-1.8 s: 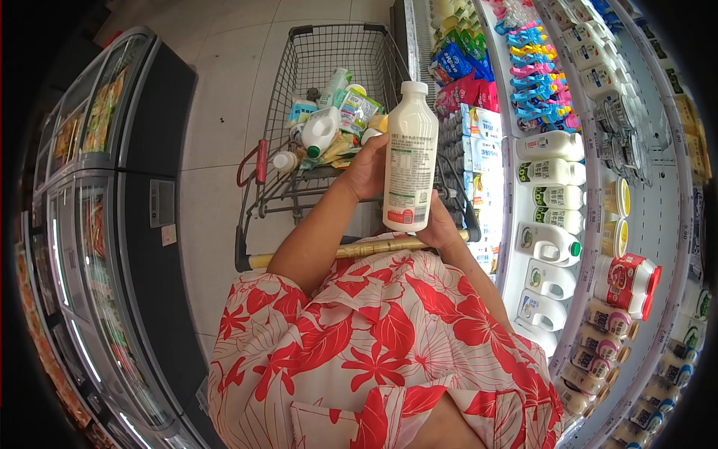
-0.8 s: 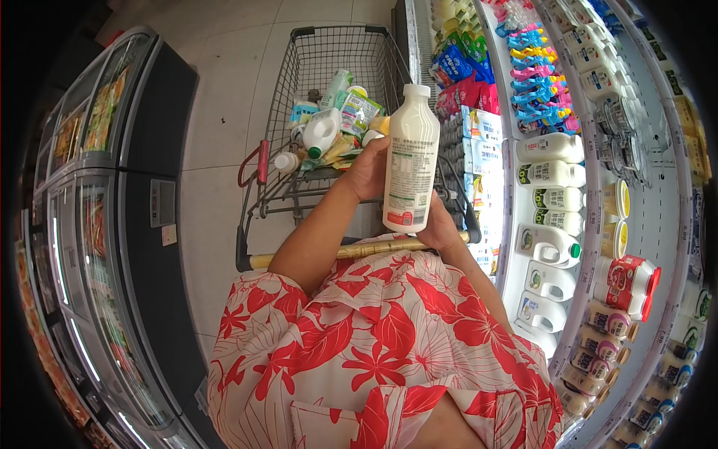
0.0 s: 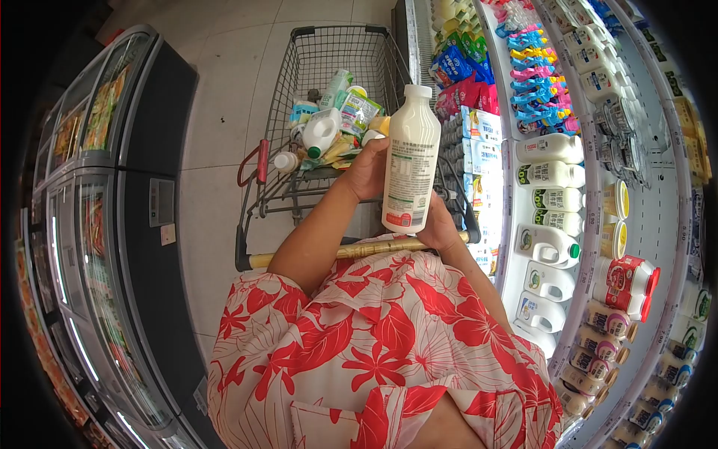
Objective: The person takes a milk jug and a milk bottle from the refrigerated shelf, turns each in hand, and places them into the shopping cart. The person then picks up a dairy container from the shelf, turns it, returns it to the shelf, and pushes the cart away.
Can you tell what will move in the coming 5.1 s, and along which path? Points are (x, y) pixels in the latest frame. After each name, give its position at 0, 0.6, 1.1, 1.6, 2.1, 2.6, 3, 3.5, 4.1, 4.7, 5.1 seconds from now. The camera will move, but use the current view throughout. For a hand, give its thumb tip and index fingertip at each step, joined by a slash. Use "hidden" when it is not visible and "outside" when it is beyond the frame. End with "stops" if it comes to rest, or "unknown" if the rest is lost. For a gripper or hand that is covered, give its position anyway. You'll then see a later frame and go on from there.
white milk bottle with white cap and red-marked label: (412, 162) (419, 166) (422, 171) (427, 197) (419, 210) (417, 210) (418, 210) (419, 210) (417, 207) (417, 159) (435, 154)
left hand: (386, 136)/(421, 142) (394, 150)/(425, 150) (400, 194)/(424, 158) (399, 232)/(432, 177) (386, 245)/(435, 188) unknown
right hand: (431, 187)/(403, 181) (433, 183)/(402, 181) (437, 192)/(405, 181) (442, 187)/(411, 179) (433, 197)/(406, 179) (434, 193)/(405, 179) (433, 192)/(405, 182) (430, 197)/(405, 182) (430, 193)/(405, 181) (442, 184)/(442, 156) (420, 186)/(439, 149)

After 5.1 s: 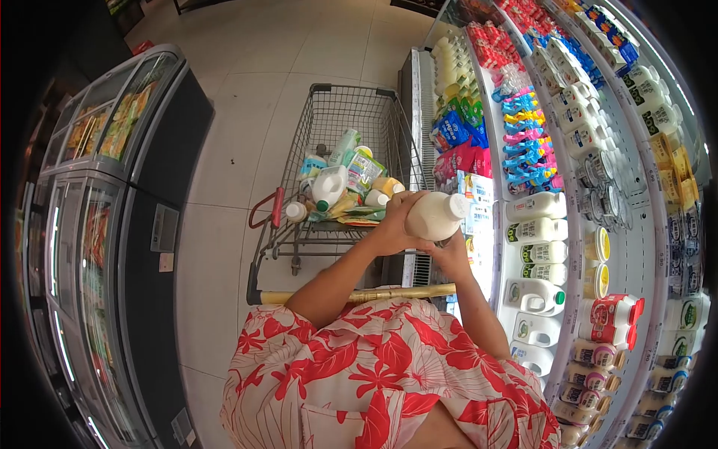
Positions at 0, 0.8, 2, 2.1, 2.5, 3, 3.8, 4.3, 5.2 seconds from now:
white milk bottle with white cap and red-marked label: (435, 217) (452, 220) (348, 201) (348, 198) (353, 188) (366, 139) stops
left hand: (430, 248)/(426, 191) (426, 225)/(419, 179) (360, 196)/(362, 197) (362, 193)/(364, 199) (394, 184)/(390, 184) (411, 264)/(421, 252) (414, 233)/(413, 231) (419, 193)/(422, 193) (600, 193)/(605, 180)
right hand: (420, 244)/(438, 212) (429, 224)/(442, 196) (364, 206)/(366, 210) (375, 199)/(375, 199) (422, 261)/(426, 251) (423, 260)/(424, 267) (423, 220)/(425, 231) (568, 211)/(583, 215) (599, 194)/(624, 201)

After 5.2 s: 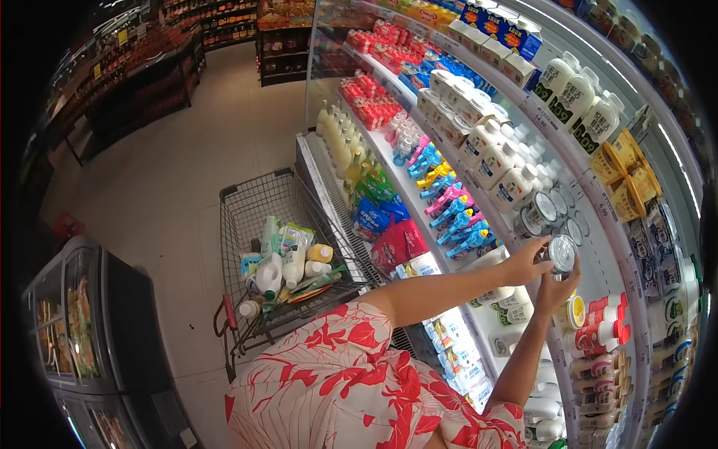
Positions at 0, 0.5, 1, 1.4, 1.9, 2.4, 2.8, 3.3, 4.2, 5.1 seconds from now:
clear round dairy tub with silver lid: (558, 255) (331, 288) (317, 286) (313, 287) (313, 286) (315, 287) (313, 287) (312, 286) (315, 283) (317, 279)
left hand: (551, 267)/(551, 239) (312, 284)/(316, 270) (288, 276)/(306, 268) (284, 274)/(309, 271) (282, 275)/(310, 270) (286, 274)/(308, 268) (284, 272)/(311, 269) (283, 270)/(312, 268) (294, 281)/(310, 271) (302, 286)/(308, 265)
right hand: (549, 261)/(578, 253) (328, 307)/(349, 269) (314, 307)/(335, 265) (319, 304)/(331, 269) (320, 303)/(330, 269) (317, 304)/(331, 267) (317, 303)/(330, 268) (317, 304)/(328, 268) (317, 301)/(330, 269) (318, 298)/(334, 264)

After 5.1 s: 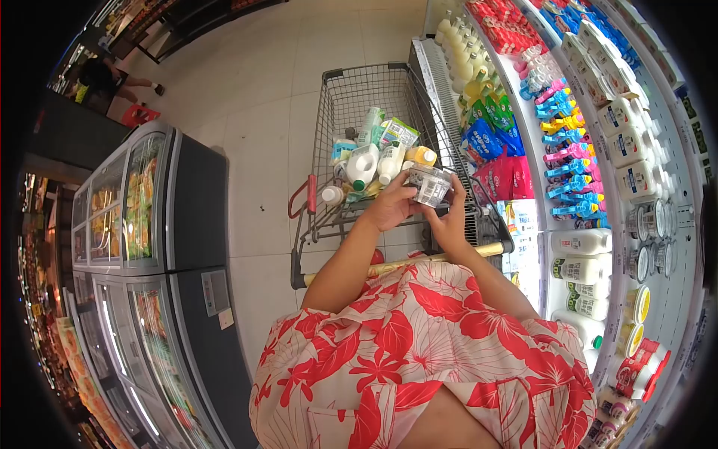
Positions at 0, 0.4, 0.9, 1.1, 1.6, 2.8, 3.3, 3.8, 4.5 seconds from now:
clear round dairy tub with silver lid: (429, 186) (429, 187) (427, 187) (426, 187) (421, 191) (433, 190) (432, 193) (586, 239) (657, 264)
left hand: (413, 189)/(423, 168) (414, 192)/(424, 168) (415, 195)/(425, 169) (415, 195)/(426, 169) (414, 191)/(426, 172) (417, 197)/(424, 162) (407, 185)/(414, 167) (560, 234)/(577, 206) (638, 273)/(650, 246)
right hand: (424, 207)/(453, 176) (424, 206)/(451, 176) (425, 206)/(451, 174) (424, 206)/(450, 173) (423, 211)/(451, 176) (422, 211)/(461, 177) (423, 217)/(455, 179) (551, 244)/(595, 237) (648, 268)/(665, 275)

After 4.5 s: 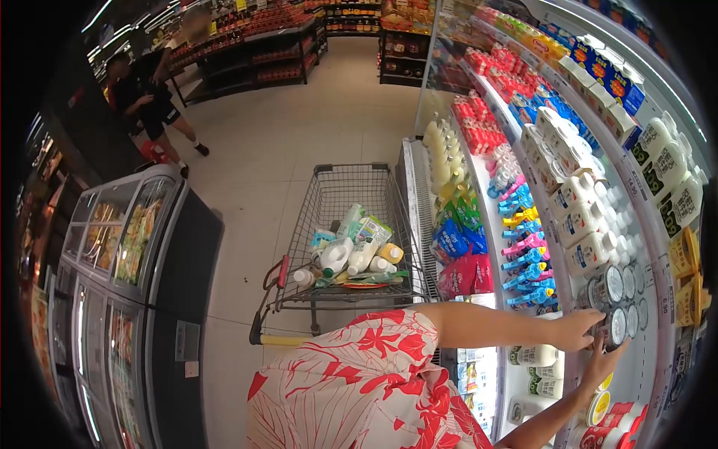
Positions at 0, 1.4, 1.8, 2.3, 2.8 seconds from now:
wire shopping cart with yellow handle: (352, 249) (344, 245) (339, 240) (334, 222) (328, 205)
left hand: (587, 342)/(601, 313) (329, 306)/(324, 298) (312, 292)/(308, 285) (266, 261)/(262, 259) (250, 229)/(246, 226)
right hand: (604, 335)/(628, 335) (362, 306)/(362, 283) (357, 290)/(355, 269) (339, 276)/(347, 255) (320, 250)/(335, 233)

